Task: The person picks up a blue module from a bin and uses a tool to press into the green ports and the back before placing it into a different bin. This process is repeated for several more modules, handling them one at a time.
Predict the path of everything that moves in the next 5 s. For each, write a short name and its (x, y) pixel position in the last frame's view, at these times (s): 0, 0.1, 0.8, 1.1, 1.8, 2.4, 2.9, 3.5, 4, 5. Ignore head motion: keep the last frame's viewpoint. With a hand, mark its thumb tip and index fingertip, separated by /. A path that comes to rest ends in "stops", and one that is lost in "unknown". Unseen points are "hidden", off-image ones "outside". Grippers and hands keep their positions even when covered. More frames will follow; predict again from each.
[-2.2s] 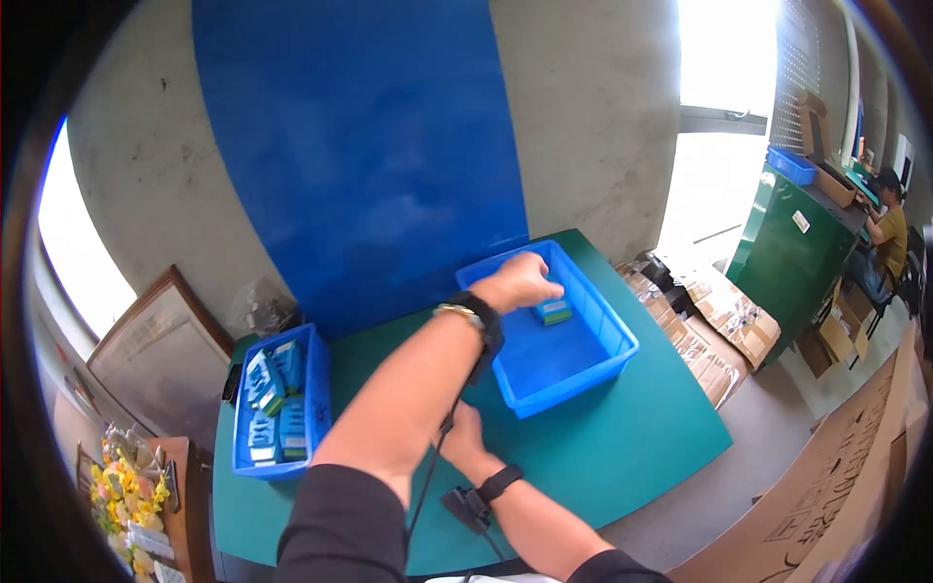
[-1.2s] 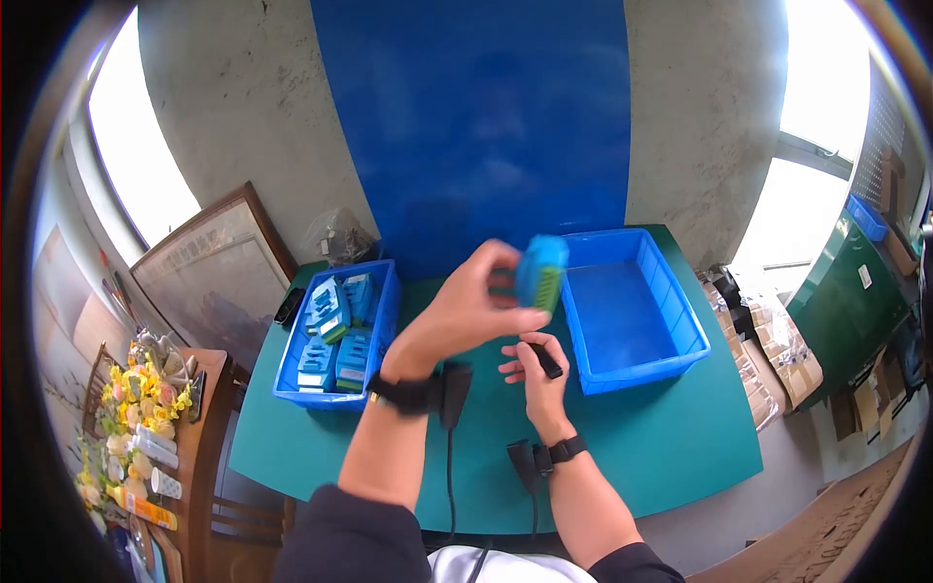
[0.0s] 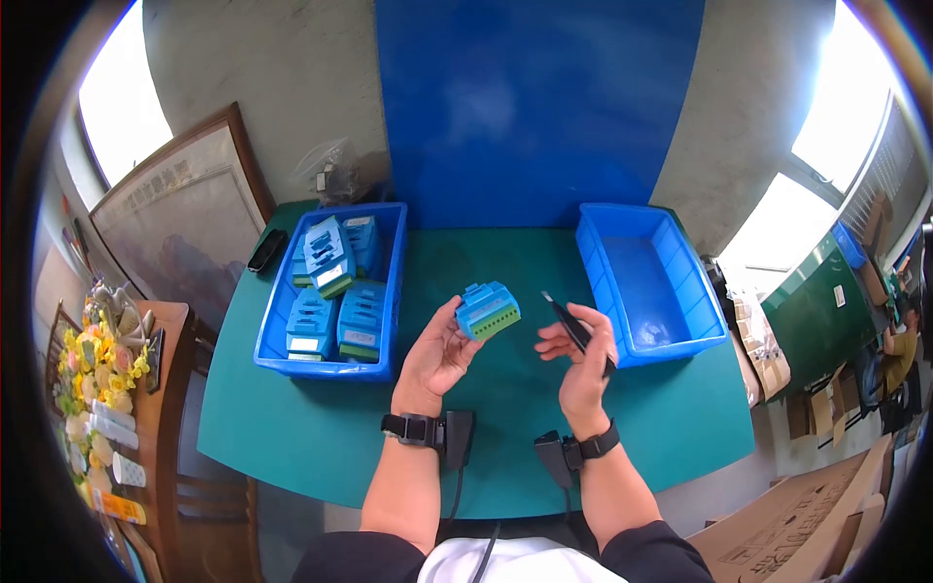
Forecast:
blue module with green ports: (487, 310) (479, 308) (487, 314) (496, 318) (495, 316) (492, 315) (490, 315) (501, 303) (496, 305) (517, 320)
black screwdriver tool: (577, 332) (580, 346) (563, 365) (556, 372) (560, 375) (574, 361) (585, 339) (557, 331) (560, 359) (567, 342)
left hand: (451, 300)/(474, 301) (445, 300)/(466, 301) (454, 302)/(470, 306) (464, 304)/(478, 308) (462, 304)/(476, 309) (457, 304)/(475, 306) (465, 306)/(475, 301) (466, 304)/(490, 290) (468, 304)/(477, 288) (485, 328)/(496, 296)
right hand: (603, 327)/(571, 309) (597, 344)/(572, 327) (561, 343)/(549, 340) (562, 360)/(539, 349) (560, 373)/(542, 353) (590, 350)/(558, 344) (573, 332)/(577, 316) (531, 334)/(552, 307) (546, 341)/(542, 333) (527, 338)/(546, 312)

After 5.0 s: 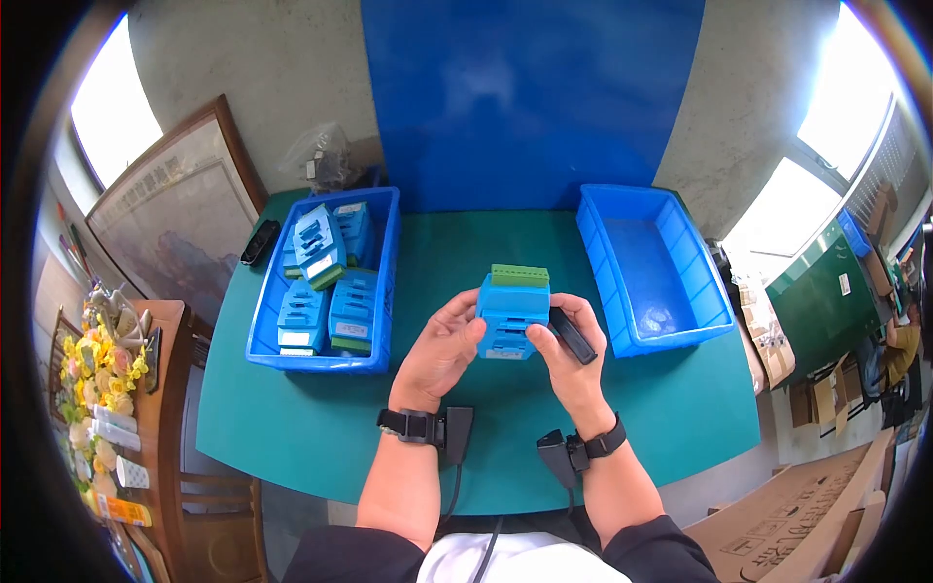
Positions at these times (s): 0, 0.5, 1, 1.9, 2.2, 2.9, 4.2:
blue module with green ports: (513, 312) (502, 304) (471, 288) (475, 291) (466, 286) (461, 284) (648, 251)
black screwdriver tool: (569, 332) (559, 319) (544, 367) (567, 353) (565, 355) (538, 376) hidden
left hand: (480, 319)/(492, 284) (458, 290)/(502, 283) (462, 301)/(457, 264) (455, 303)/(471, 272) (470, 323)/(456, 272) (476, 328)/(446, 267) (452, 293)/(453, 280)
right hand: (525, 329)/(546, 300) (523, 331)/(549, 295) (532, 352)/(521, 341) (571, 335)/(553, 328) (560, 334)/(548, 331) (529, 356)/(521, 355) (660, 247)/(674, 237)

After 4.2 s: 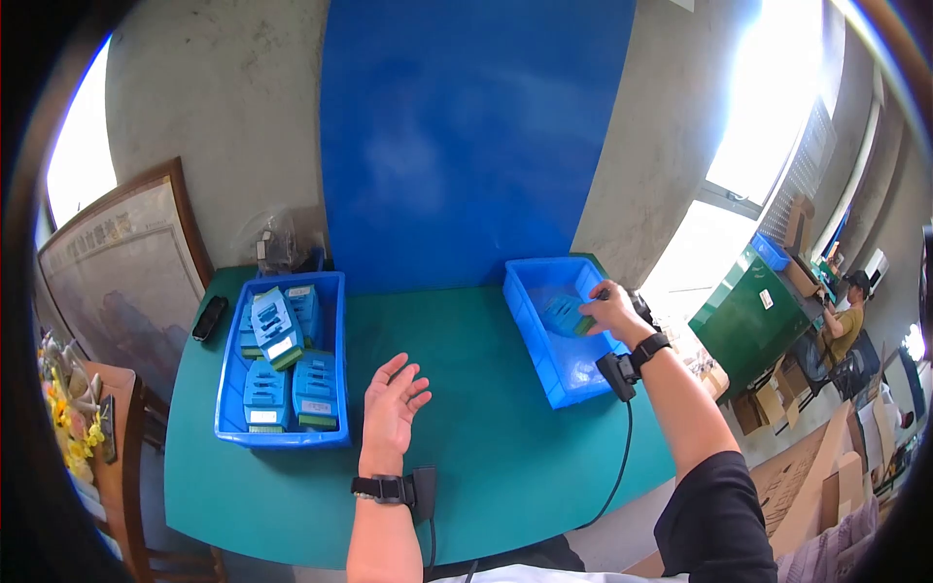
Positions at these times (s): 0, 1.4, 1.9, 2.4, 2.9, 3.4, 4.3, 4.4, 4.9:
blue module with green ports: (570, 313) (542, 309) stops
blue module with green ports: (276, 326) (276, 326) (269, 308) (435, 394) (438, 390) (430, 386) (419, 384) stops
black screwdriver tool: hidden (523, 385) (512, 384) (512, 385) (508, 383) (492, 410) (504, 404) (509, 401) (510, 399)
left hand: (406, 369)/(404, 357) (275, 281)/(269, 285) (289, 314)/(251, 319) (446, 376)/(443, 375) (429, 381)/(435, 380) (407, 376)/(422, 376) (404, 379)/(411, 375) stops
right hand: (580, 309)/(592, 298) (509, 375)/(509, 372) (494, 377)/(496, 375) (494, 374)/(492, 373) (493, 377)/(488, 366) (487, 414)/(477, 403) (492, 399)/(488, 394) (497, 398)/(494, 392) (502, 394)/(499, 389)

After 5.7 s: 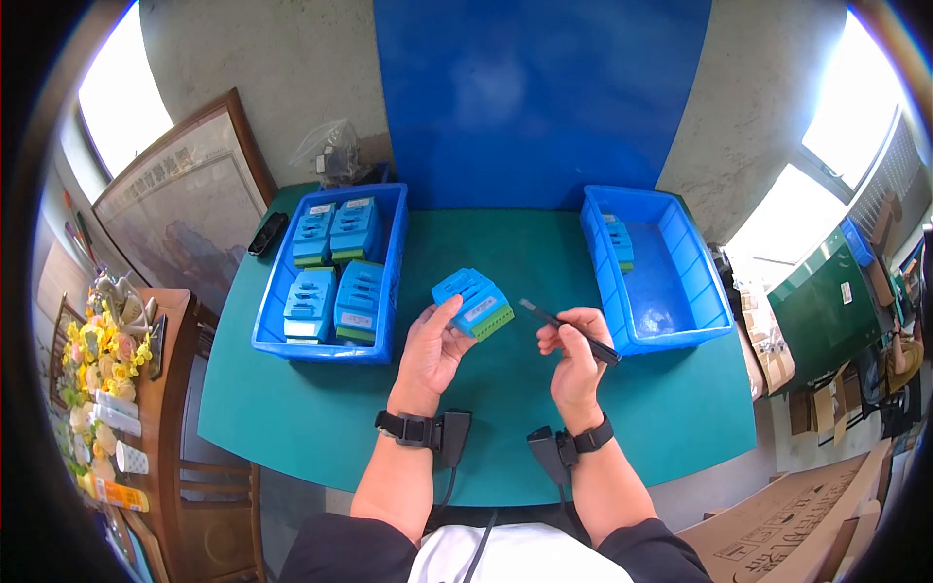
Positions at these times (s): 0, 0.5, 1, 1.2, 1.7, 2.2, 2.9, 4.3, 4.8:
blue module with green ports: (474, 303) (497, 299) (469, 307) (468, 309) (465, 311) (492, 328) (500, 333) (663, 241) (651, 247)
black screwdriver tool: (570, 332) (556, 335) (567, 335) (563, 347) (549, 356) (571, 340) (571, 333) (709, 260) (674, 272)
left hand: (453, 299)/(463, 291) (470, 296)/(487, 290) (443, 289)/(469, 284) (433, 287)/(469, 282) (425, 289)/(462, 283) (450, 287)/(500, 291) (471, 298)/(508, 303) (469, 302)/(482, 293) (468, 302)/(478, 298)
right hand: (564, 325)/(562, 314) (524, 329)/(542, 317) (594, 311)/(551, 314) (561, 322)/(541, 340) (539, 328)/(526, 351) (562, 320)/(564, 322) (550, 321)/(558, 313) (699, 259)/(698, 244) (685, 265)/(673, 252)

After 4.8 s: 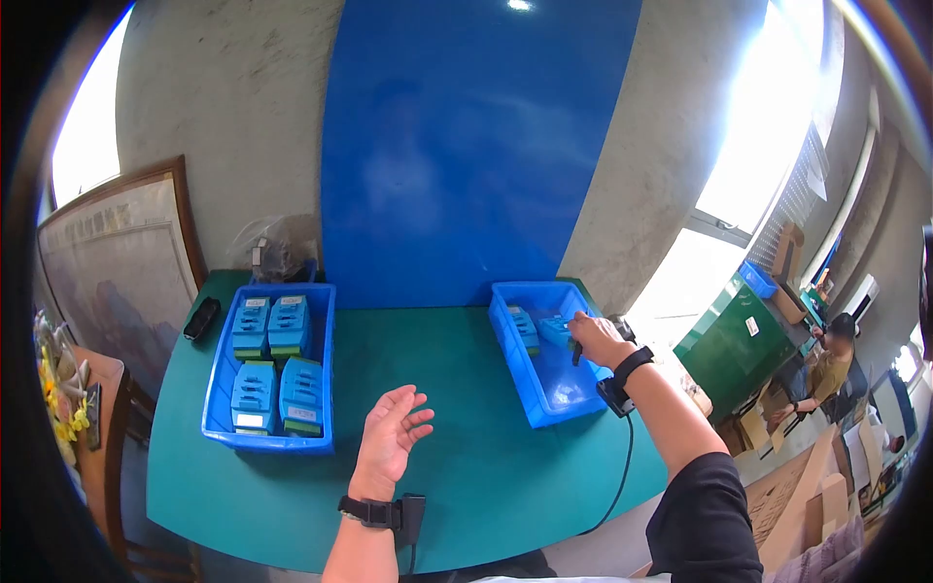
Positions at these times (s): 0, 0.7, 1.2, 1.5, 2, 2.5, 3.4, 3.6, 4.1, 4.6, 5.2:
blue module with green ports: (254, 398) (254, 398) (254, 398) (260, 395) (247, 374) (419, 410) (405, 399) (405, 398) (407, 400) (407, 399) (422, 399)
black screwdriver tool: (577, 350) (508, 377) (469, 407) (466, 409) (467, 406) (488, 399) (465, 442) (466, 445) (481, 437) (490, 429) (493, 410)
left hand: (405, 395)/(411, 391) (417, 399)/(416, 389) (246, 348)/(227, 343) (266, 387)/(230, 366) (233, 352)/(236, 346) (398, 393)/(413, 390) (397, 394)/(401, 390) (398, 394)/(402, 390) (396, 393)/(405, 389) (398, 395)/(392, 384) (433, 425)/(405, 372)
right hand: (587, 342)/(575, 333) (523, 362)/(491, 371) (493, 383)/(454, 404) (492, 384)/(453, 405) (487, 383)/(450, 406) (471, 397)/(475, 387) (440, 437)/(446, 429) (440, 436)/(447, 429) (457, 424)/(464, 423) (467, 417)/(474, 420) (469, 400)/(474, 390)

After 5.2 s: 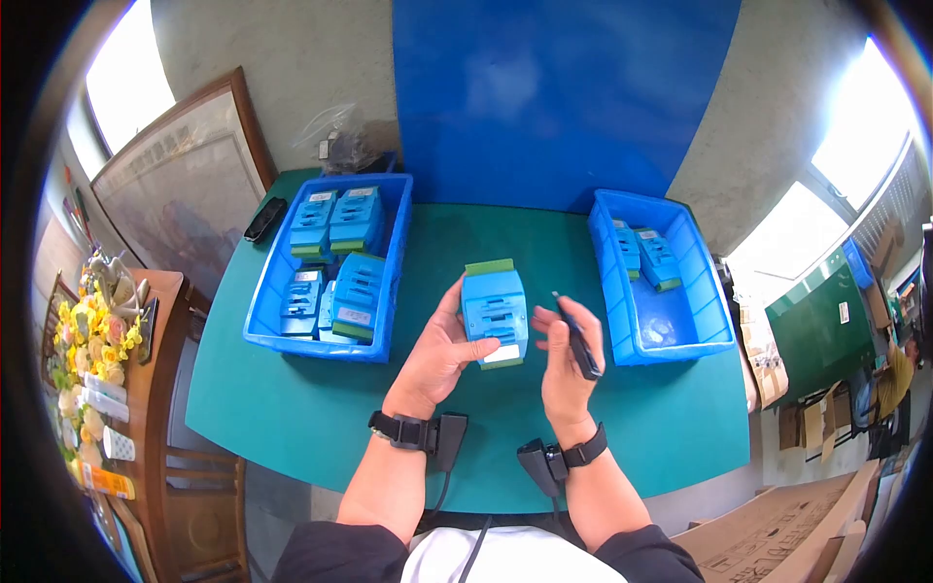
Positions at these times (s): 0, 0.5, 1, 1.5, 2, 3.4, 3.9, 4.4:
blue module with green ports: (494, 312) (532, 308) (491, 320) (480, 309) (479, 309) (481, 290) stops
black screwdriver tool: (577, 338) (583, 338) (554, 346) (553, 378) (549, 378) (575, 360) (556, 374) (560, 375)
left hand: (501, 346)/(480, 277) (481, 308)/(503, 310) (441, 288)/(508, 296) (473, 310)/(448, 277) (473, 311)/(446, 275) (487, 314)/(471, 289) stops
right hand: (551, 321)/(559, 310) (551, 325)/(574, 315) (512, 347)/(541, 322) (550, 369)/(528, 352) (541, 360)/(523, 352) (564, 340)/(553, 330) (536, 347)/(527, 352) (542, 347)/(531, 352)

